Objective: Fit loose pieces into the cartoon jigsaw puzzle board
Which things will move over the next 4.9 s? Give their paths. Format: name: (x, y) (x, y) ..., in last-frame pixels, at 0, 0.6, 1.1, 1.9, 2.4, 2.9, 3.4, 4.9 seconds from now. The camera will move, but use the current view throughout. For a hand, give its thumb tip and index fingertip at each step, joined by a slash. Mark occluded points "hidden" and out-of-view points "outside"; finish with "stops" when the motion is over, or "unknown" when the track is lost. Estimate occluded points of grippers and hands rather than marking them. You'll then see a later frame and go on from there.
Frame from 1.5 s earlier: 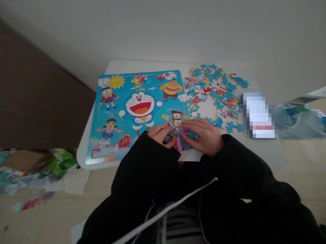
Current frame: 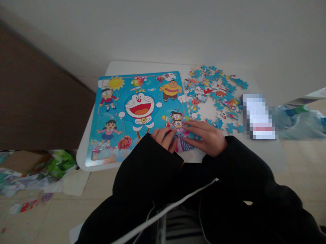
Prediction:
puzzle piece with cartoon boy's face: (178, 124) (178, 122) (177, 118) stops
left hand: (176, 138)/(176, 130) (176, 139)/(177, 134) (176, 139)/(177, 134) (176, 139)/(177, 134) (176, 139)/(176, 134) (175, 139)/(176, 134) (170, 141)/(171, 135) (177, 139)/(177, 128)
right hand: (185, 138)/(182, 129) (185, 136)/(182, 128) (184, 131)/(180, 123) (184, 131)/(180, 123) (183, 131)/(180, 124) (188, 128)/(184, 125) (190, 132)/(182, 127) (186, 139)/(183, 131)

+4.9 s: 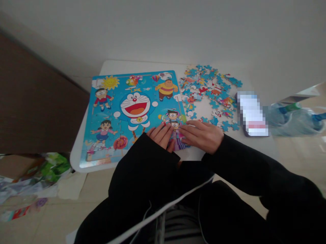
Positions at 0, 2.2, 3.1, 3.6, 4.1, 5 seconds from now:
pink and blue puzzle piece: hidden hidden (182, 133) (179, 133) (176, 136) (176, 133)
left hand: (174, 137)/(173, 127) (172, 149)/(170, 139) (174, 151)/(172, 139) (175, 141)/(176, 135) (169, 138)/(172, 134) (167, 138)/(171, 135)
right hand: (182, 138)/(180, 130) (217, 124)/(213, 115) (188, 141)/(183, 136) (186, 139)/(181, 136) (180, 141)/(180, 134) (181, 133)/(180, 130)

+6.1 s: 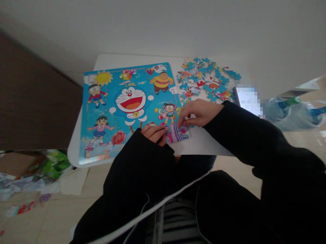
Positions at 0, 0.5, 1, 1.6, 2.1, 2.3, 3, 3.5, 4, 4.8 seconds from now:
left hand: (164, 133)/(168, 130) (164, 133)/(169, 129) (164, 134)/(167, 130) (170, 129)/(173, 125) (171, 130)/(174, 126) (169, 131)/(174, 126) (165, 130)/(170, 124) (164, 131)/(169, 130) stops
right hand: (182, 124)/(177, 128) (180, 133)/(173, 125) (180, 125)/(173, 120) (181, 127)/(181, 127) (182, 127)/(179, 126) (182, 128)/(178, 127) (240, 130)/(233, 126) (229, 118)/(224, 112) (230, 105)/(228, 95) (214, 94)/(207, 87)

